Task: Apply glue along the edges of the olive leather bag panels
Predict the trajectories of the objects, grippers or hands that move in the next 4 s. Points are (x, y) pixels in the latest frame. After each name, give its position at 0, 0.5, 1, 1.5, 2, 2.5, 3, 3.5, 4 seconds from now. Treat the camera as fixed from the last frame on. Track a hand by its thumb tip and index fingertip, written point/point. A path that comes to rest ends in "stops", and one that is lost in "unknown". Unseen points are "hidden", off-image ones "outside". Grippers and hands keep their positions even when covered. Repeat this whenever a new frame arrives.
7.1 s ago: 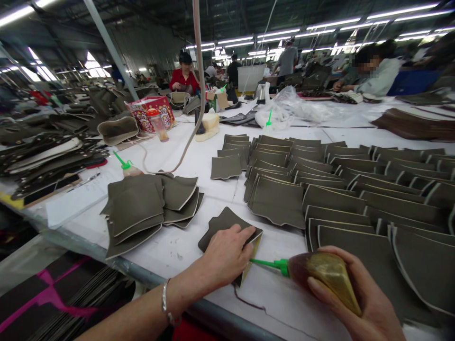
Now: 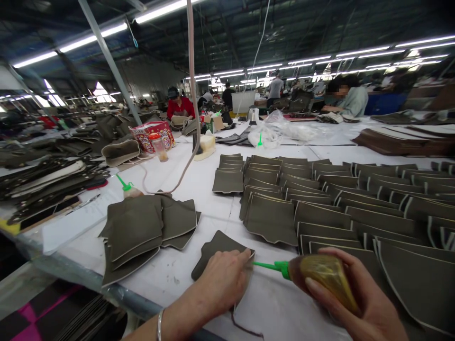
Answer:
amber glue bottle with green nozzle: (321, 279) (308, 268) (309, 262) (305, 263) (309, 278) (306, 295) (306, 295) (306, 279) (310, 270)
left hand: (239, 272)/(253, 257) (242, 268)/(254, 257) (242, 266)/(253, 256) stops
right hand: (312, 274)/(321, 253) (294, 264)/(305, 245) (298, 259)/(309, 243) (298, 259)/(306, 247) (300, 275)/(305, 257) (297, 288)/(300, 267) (297, 286)/(303, 266) (296, 271)/(303, 254) (298, 265)/(309, 248)

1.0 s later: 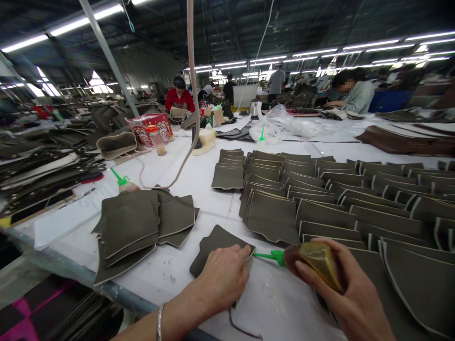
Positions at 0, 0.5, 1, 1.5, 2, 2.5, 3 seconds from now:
amber glue bottle with green nozzle: (313, 264) (310, 265) (313, 280) (309, 298) (309, 299) (310, 282) (314, 273)
right hand: (302, 261)/(313, 244) (303, 261)/(310, 248) (303, 277)/(309, 258) (300, 291)/(303, 268) (301, 290)/(306, 268) (299, 273)/(306, 255) (302, 268)/(314, 249)

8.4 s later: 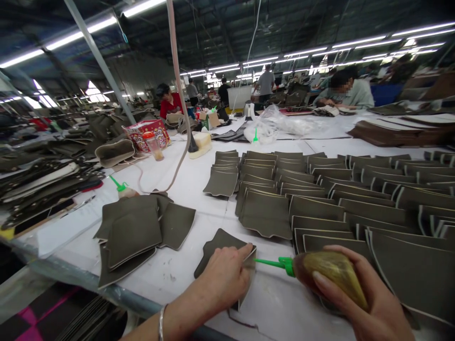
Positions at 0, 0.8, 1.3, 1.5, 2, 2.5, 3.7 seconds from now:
amber glue bottle with green nozzle: hidden (315, 268) (314, 279) (313, 272) (313, 298) (315, 292) (317, 267)

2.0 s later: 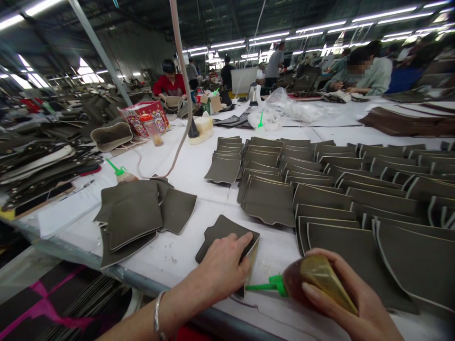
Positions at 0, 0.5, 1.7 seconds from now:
amber glue bottle with green nozzle: (317, 283) (320, 278) (324, 254)
right hand: (308, 271)/(311, 252) (311, 275)/(315, 256) (313, 253)/(323, 232)

